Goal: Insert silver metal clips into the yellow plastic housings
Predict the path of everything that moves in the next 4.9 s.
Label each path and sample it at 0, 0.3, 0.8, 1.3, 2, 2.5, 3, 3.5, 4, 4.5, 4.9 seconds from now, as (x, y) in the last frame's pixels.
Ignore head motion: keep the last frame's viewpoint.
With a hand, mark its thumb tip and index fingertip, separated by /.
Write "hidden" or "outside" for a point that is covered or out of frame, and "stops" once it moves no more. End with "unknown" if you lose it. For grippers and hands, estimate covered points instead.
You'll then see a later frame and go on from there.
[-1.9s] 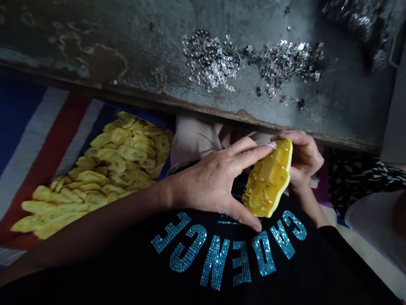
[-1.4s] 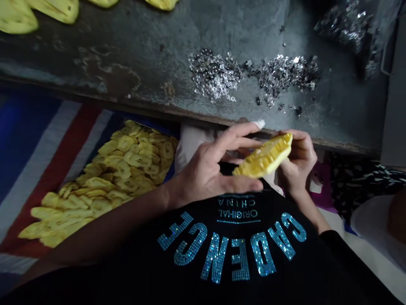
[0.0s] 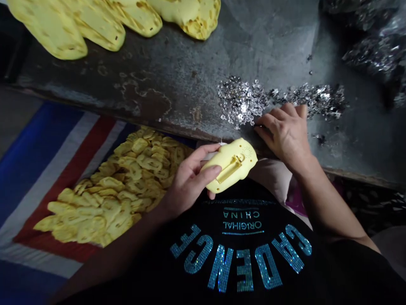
yellow plastic housing: (228, 165) (236, 164) (255, 179) (260, 189) (259, 184) (263, 185) (279, 187) (276, 184) (269, 170) (234, 146) (232, 147)
silver metal clip: hidden (262, 136) (269, 179) (274, 183) (268, 178) (272, 181) hidden hidden hidden hidden hidden
left hand: (219, 167)/(224, 148) (230, 170)/(227, 148) (252, 182)/(245, 163) (265, 188)/(253, 173) (265, 185)/(257, 169) (268, 189)/(257, 174) (291, 228)/(282, 172) (276, 228)/(277, 171) (260, 207)/(264, 180) (229, 162)/(219, 150) (225, 151)/(214, 148)
right hand: (254, 125)/(257, 130) (257, 136)/(263, 141) (272, 179)/(270, 185) (273, 181)/(283, 189) (266, 179)/(274, 183) (270, 187)/(275, 163) (278, 185)/(288, 161) (280, 177)/(293, 157) (274, 168)/(284, 142) (265, 108)/(266, 104) (270, 139)/(269, 140)

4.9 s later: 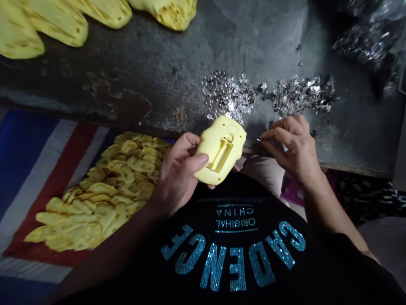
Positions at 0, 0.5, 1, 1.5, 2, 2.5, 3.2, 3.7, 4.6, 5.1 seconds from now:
yellow plastic housing: (220, 150) (223, 157) (241, 170) (245, 174) (246, 172) (248, 173) (252, 171) (255, 171) (259, 183) (278, 184)
silver metal clip: (259, 140) (257, 146) (257, 178) (257, 182) (252, 184) (258, 183) (270, 188) (274, 189) (275, 205) hidden
left hand: (212, 156)/(202, 152) (218, 158)/(205, 165) (238, 174)/(225, 181) (243, 179)/(232, 189) (239, 176)/(230, 187) (242, 183)/(230, 190) (256, 190)/(243, 193) (259, 188)/(248, 193) (271, 221)/(251, 221) (296, 252)/(292, 231)
right hand: (261, 137)/(260, 138) (259, 148)/(260, 145) (255, 188)/(254, 177) (261, 186)/(256, 190) (270, 189)/(261, 194) (270, 189)/(259, 193) (279, 197)/(271, 199) (284, 195)/(275, 198) (278, 203)/(284, 186) (278, 199)/(296, 170)

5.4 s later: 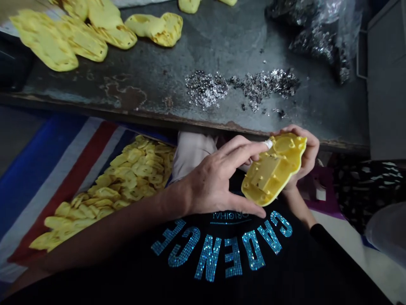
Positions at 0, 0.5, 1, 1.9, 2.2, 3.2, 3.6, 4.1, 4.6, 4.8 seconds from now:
yellow plastic housing: (274, 169) (262, 153) (129, 164) hidden hidden hidden hidden hidden hidden hidden
yellow plastic housing: (143, 25) (143, 25) (143, 25) (209, 101) (200, 131) (223, 140) stops
yellow plastic housing: (168, 29) (168, 29) (168, 29) (212, 61) (218, 66) stops
silver metal clip: hidden hidden hidden hidden (273, 113) (259, 120) (246, 129) stops
left hand: (264, 220)/(278, 153) (253, 192)/(263, 148) (124, 173)/(114, 167) (187, 82)/(181, 80) (185, 121)/(194, 124) (210, 131)/(215, 139) (210, 136)/(217, 139) (212, 140)/(217, 141) (210, 134)/(215, 140) (209, 131)/(213, 139)
right hand: (283, 161)/(289, 132) (260, 150)/(276, 118) (200, 60)/(194, 55) (197, 75)/(205, 72) (274, 112)/(275, 115) (259, 122)/(257, 124) (249, 132)/(246, 134) (249, 135)/(241, 131) (250, 135)/(240, 127) (250, 137)/(238, 128)

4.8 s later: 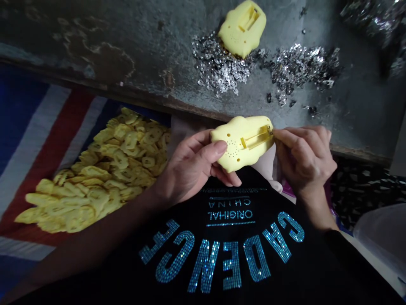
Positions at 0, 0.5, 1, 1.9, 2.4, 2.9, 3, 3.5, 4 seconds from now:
yellow plastic housing: (242, 142) (248, 147) (274, 182) (247, 124) (226, 147) (200, 145) (197, 145) (198, 141) (208, 144)
left hand: (238, 141)/(232, 142) (245, 166)/(246, 151) (260, 229)/(283, 151) (242, 133)/(241, 136) (225, 159)/(215, 148) (189, 132)/(183, 143) (187, 131)/(179, 142) (184, 130)/(177, 140) (194, 133)/(186, 143)
right hand: (276, 141)/(267, 131) (268, 143)/(270, 124) (286, 158)/(291, 140) (276, 153)/(284, 132) (245, 157)/(248, 137) (243, 97)/(244, 97) (238, 95)/(239, 95) (244, 117)/(246, 121) (247, 125)/(249, 130)

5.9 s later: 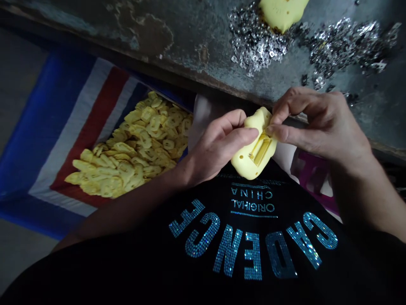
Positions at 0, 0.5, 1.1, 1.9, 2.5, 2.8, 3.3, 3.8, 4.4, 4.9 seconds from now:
yellow plastic housing: (255, 144) (255, 142) (258, 145) (261, 146) (265, 149) (267, 151) (280, 161) (284, 158) (304, 162) (317, 164)
silver metal clip: (266, 130) (267, 129) (269, 132) (276, 129) (274, 135) (277, 140) (298, 150) hidden hidden hidden
left hand: (267, 133)/(245, 137) (264, 130)/(244, 138) (270, 134)/(251, 141) (266, 131)/(247, 139) (273, 134)/(251, 144) (275, 138)/(254, 146) (285, 160)/(263, 157) (292, 168)/(271, 163) (297, 198)/(294, 170) (299, 207)/(328, 159)
right hand: (266, 128)/(274, 132) (271, 129)/(272, 134) (273, 131)/(276, 141) (287, 136)/(273, 132) (285, 139)/(274, 132) (290, 145)/(278, 135) (303, 148)/(300, 136) (289, 154)/(293, 121) (305, 159)/(327, 124) (324, 178)/(367, 129)

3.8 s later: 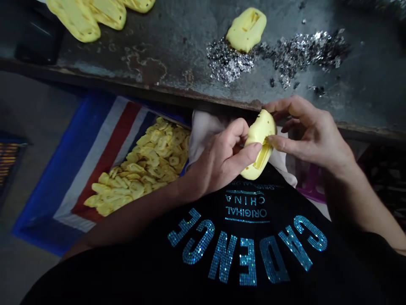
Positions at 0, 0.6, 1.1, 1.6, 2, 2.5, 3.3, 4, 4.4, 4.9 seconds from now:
yellow plastic housing: (258, 145) (276, 146) (288, 146) (260, 128) (214, 120) (218, 116) (215, 117) (219, 117) (222, 116) (229, 118)
silver metal clip: hidden hidden hidden hidden hidden hidden hidden (256, 109) (245, 110) (242, 112)
left hand: (264, 151)/(246, 150) (276, 180)/(268, 154) (279, 188)/(297, 139) (263, 157)/(272, 111) (207, 111)/(217, 103) (214, 101)/(220, 101) (209, 104)/(216, 100) (216, 103)/(221, 99) (220, 102)/(227, 93) (228, 103)/(237, 91)
right hand: (264, 142)/(260, 113) (279, 144)/(286, 109) (297, 158)/(317, 107) unknown

